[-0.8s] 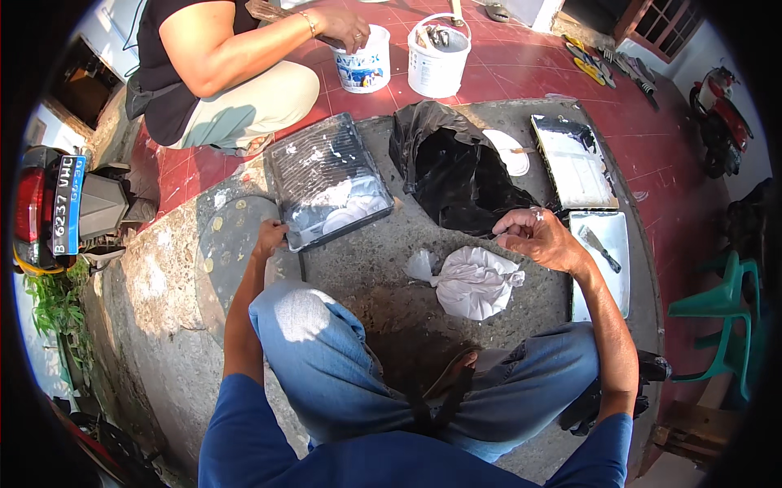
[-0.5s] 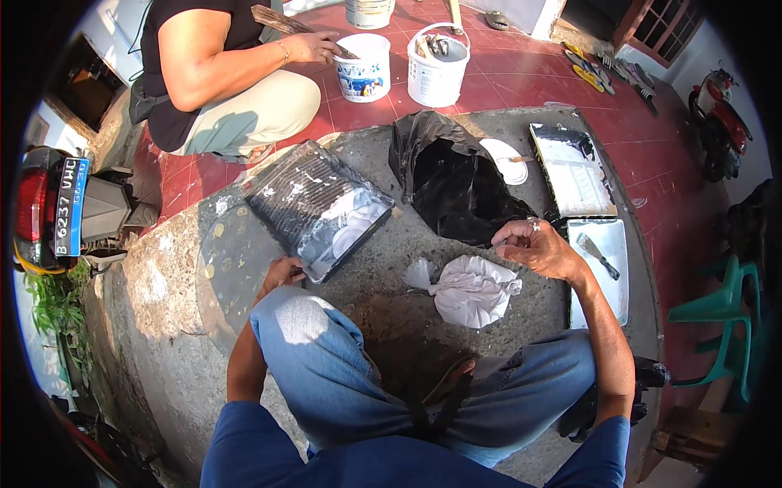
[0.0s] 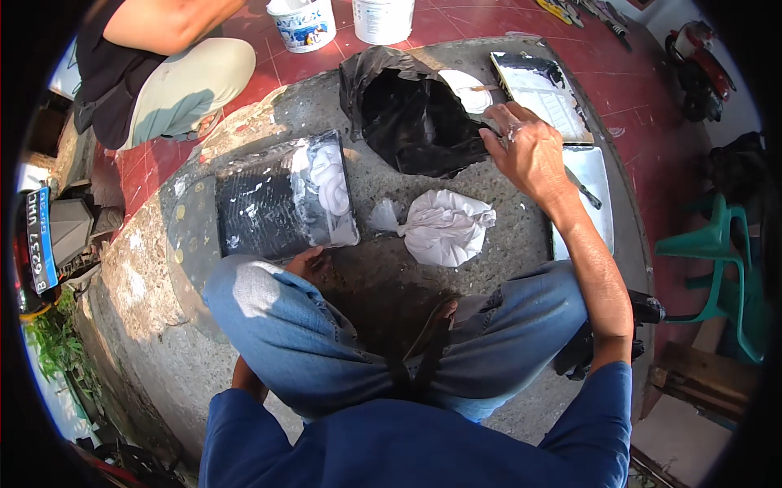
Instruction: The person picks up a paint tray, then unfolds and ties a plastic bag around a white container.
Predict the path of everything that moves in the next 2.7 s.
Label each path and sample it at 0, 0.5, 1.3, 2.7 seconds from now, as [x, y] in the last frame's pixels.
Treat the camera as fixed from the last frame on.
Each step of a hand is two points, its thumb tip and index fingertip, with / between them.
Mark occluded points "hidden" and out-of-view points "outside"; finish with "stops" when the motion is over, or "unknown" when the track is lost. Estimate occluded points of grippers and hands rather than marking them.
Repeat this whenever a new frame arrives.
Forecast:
left hand: [320, 248]/[320, 246] [299, 246]/[303, 246] [294, 260]/[297, 260] [273, 187]/[270, 196]
right hand: [491, 131]/[495, 113] [490, 119]/[497, 104] [500, 117]/[499, 112] [512, 104]/[517, 93]

